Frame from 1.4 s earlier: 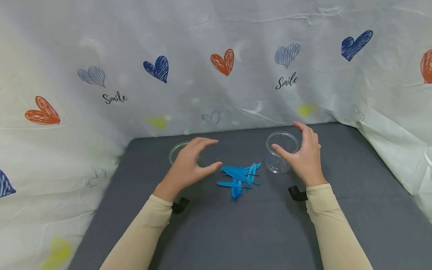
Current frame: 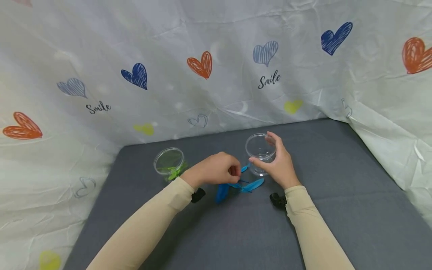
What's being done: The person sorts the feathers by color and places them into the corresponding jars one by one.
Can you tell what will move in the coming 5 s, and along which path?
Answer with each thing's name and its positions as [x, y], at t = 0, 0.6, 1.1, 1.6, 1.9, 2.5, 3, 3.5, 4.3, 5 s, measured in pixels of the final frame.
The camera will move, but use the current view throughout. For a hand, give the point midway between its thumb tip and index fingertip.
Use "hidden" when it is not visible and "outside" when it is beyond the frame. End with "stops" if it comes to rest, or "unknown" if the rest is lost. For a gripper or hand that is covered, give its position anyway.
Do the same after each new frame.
small blue feather: hidden [252, 148] [256, 147] [255, 151] [260, 154] [263, 160] stops
light blue feather: [228, 180] [228, 180] [228, 180] [228, 180] [228, 180] [228, 180] [223, 176] [218, 171] hidden hidden
left hand: [226, 177] [256, 137] [256, 133] [255, 140] [253, 144] [230, 157] [232, 184] [234, 189] [233, 178] [250, 138]

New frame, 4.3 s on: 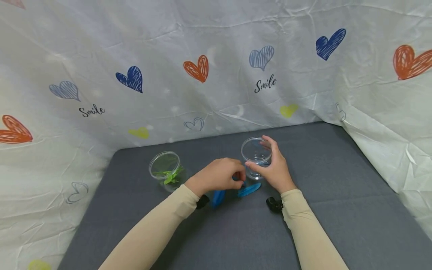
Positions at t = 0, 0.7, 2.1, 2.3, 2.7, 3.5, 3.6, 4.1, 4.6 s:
light blue feather: hidden hidden [249, 155] [250, 156] [249, 166] stops
left hand: [230, 181] [247, 142] [245, 143] [244, 144] [239, 143] [223, 161] [225, 165] [229, 178] [225, 182]

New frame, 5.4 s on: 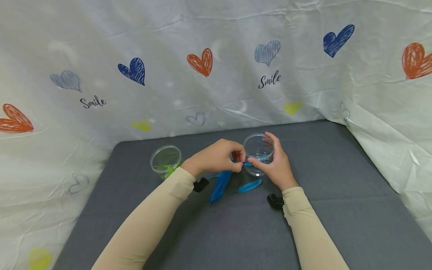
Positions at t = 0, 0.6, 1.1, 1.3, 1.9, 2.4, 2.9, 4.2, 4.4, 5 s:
light blue feather: [234, 160] [240, 151] [255, 141] [254, 143] [252, 148] [260, 156] stops
broad darker blue feather: [220, 187] [220, 187] [220, 187] [220, 187] [220, 187] [220, 187] [220, 187] [219, 186] [220, 184] [217, 167]
left hand: [229, 163] [242, 137] [247, 130] [247, 132] [246, 136] [236, 138] [216, 156] [199, 202] [197, 198] [192, 169]

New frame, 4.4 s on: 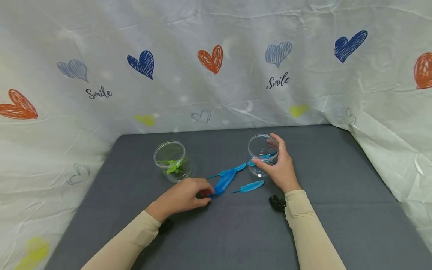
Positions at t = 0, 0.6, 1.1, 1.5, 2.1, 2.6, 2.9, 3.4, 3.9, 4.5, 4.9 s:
broad darker blue feather: [224, 183] [223, 166] [241, 141] [260, 143] [261, 150] [260, 153] [259, 152] [264, 152] stops
left hand: [200, 195] [197, 166] [218, 142] [236, 137] [243, 143] [243, 144] [240, 144] [244, 148] [234, 146] [205, 166] [200, 175]

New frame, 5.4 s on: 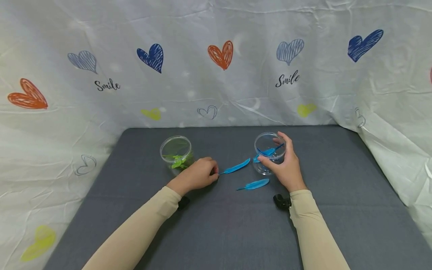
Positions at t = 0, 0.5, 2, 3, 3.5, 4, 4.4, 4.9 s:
slender blue feather: [236, 167] [236, 167] [262, 141] [265, 152] stops
left hand: [205, 174] [203, 176] [228, 138] [248, 142] [234, 150] [225, 172] [225, 187] [225, 188]

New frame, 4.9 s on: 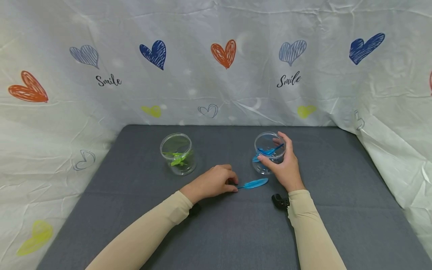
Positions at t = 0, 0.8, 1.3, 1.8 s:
bright blue feather: [255, 184] [254, 182] [251, 160] [265, 143]
left hand: [225, 187] [222, 180] [219, 154] [232, 138]

